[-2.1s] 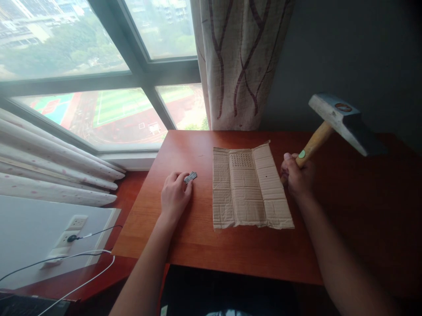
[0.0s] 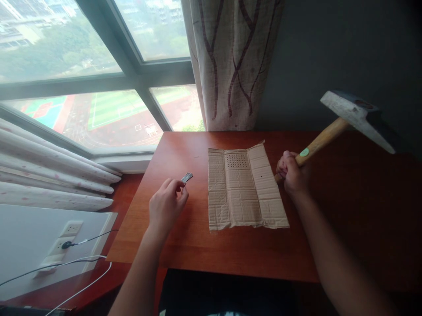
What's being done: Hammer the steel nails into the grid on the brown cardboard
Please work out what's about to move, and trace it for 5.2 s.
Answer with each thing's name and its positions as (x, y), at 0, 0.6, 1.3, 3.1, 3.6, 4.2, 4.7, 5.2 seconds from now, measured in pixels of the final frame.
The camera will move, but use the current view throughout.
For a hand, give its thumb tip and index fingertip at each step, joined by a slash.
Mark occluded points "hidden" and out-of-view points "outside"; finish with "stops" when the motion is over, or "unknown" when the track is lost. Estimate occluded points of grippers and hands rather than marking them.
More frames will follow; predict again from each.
hammer with wooden handle: (333, 130) (328, 131) (328, 130) hidden (291, 147) (281, 154) stops
steel nail: (183, 188) (247, 159) stops
left hand: (184, 188)/(184, 190) (247, 160)/(250, 157) (244, 161)/(247, 161) (245, 165)/(247, 166) stops

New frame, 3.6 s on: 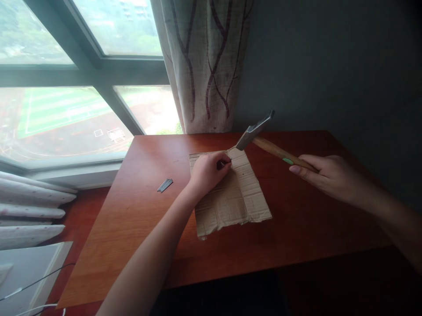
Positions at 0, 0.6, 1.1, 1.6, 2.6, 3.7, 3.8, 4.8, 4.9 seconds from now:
hammer with wooden handle: (266, 146) (258, 153) (256, 154) (257, 151) (257, 156) (253, 159) stops
left hand: (228, 165)/(230, 166) (228, 165)/(229, 166) (227, 165)/(229, 165) (228, 165)/(230, 166) (227, 167)/(229, 168) (222, 185)/(229, 177) stops
right hand: (289, 168)/(310, 178) (281, 175)/(300, 184) (279, 174)/(299, 183) (279, 175)/(297, 183) (278, 177)/(298, 186) (273, 180)/(292, 188) stops

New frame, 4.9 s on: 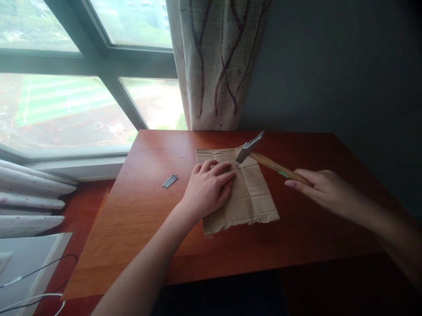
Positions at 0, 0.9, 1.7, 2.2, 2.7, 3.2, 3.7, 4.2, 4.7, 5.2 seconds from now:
hammer with wooden handle: (263, 160) (259, 168) (257, 152) (257, 143) (256, 143) (257, 145) (255, 146) (289, 131) (301, 127) (318, 139)
left hand: (231, 183)/(237, 176) (231, 187)/(237, 179) (202, 164)/(196, 156) (203, 159)/(196, 152) (203, 159)/(196, 149) (230, 181)/(234, 167) (231, 180)/(235, 168) (183, 162)/(185, 158) (174, 181)/(171, 185) (174, 182)/(173, 185)
right hand: (284, 183)/(300, 192) (281, 189)/(297, 198) (264, 189)/(276, 194) (264, 183)/(275, 187) (262, 181)/(272, 184) (262, 179)/(270, 183) (261, 179)/(269, 183) (281, 165)/(286, 176) (276, 149)/(278, 167) (280, 155)/(281, 171)

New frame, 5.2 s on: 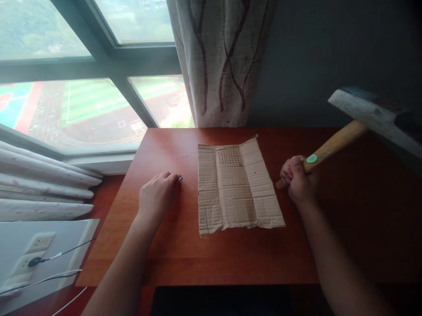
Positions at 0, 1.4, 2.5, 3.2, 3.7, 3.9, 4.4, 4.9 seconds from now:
hammer with wooden handle: (345, 136) (359, 133) (361, 133) (357, 132) stops
steel nail: hidden hidden hidden (183, 173) (240, 152) (241, 151) (235, 157) (237, 158)
left hand: (177, 181)/(177, 184) (176, 182)/(174, 184) (177, 181)/(175, 183) (186, 178)/(185, 178) (239, 153)/(241, 149) (240, 154)/(240, 152) (233, 158)/(234, 157) (235, 159)/(236, 158)

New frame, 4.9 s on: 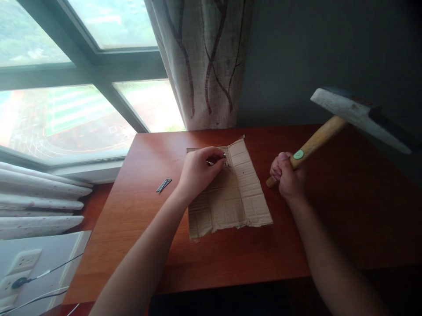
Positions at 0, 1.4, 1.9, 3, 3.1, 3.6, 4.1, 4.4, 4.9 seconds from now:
hammer with wooden handle: (330, 128) (328, 129) (282, 124) (254, 149) (256, 146) (256, 149) (262, 150) (261, 149) (258, 150)
left hand: (223, 161)/(224, 161) (223, 162)/(227, 161) (223, 163)/(227, 162) (224, 163)/(227, 162) (224, 164)/(227, 162) (223, 164)/(227, 161) (223, 185)/(230, 181) stops
right hand: (282, 153)/(283, 172) (282, 153)/(282, 172) (283, 158)/(284, 169) (284, 171)/(308, 180) (285, 171)/(309, 180) (281, 171)/(307, 182) (287, 173)/(309, 184) (285, 172)/(310, 185) (281, 175)/(307, 185)

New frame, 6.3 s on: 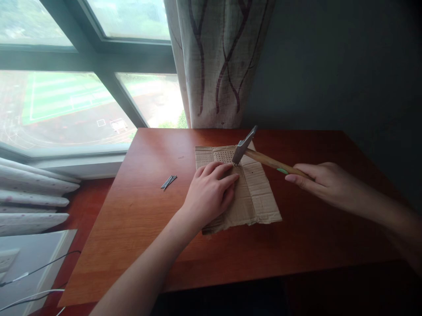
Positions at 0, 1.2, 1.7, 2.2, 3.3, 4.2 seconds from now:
hammer with wooden handle: (260, 157) (259, 158) (319, 108) (319, 128) (315, 131) (319, 129)
left hand: (233, 185)/(240, 178) (233, 185)/(240, 178) (234, 185)/(240, 178) (233, 185)/(240, 178) (168, 182)/(166, 186) (189, 175)/(186, 177)
right hand: (286, 178)/(306, 188) (284, 177)/(304, 187) (284, 140)/(287, 159) (278, 146)/(277, 165) stops

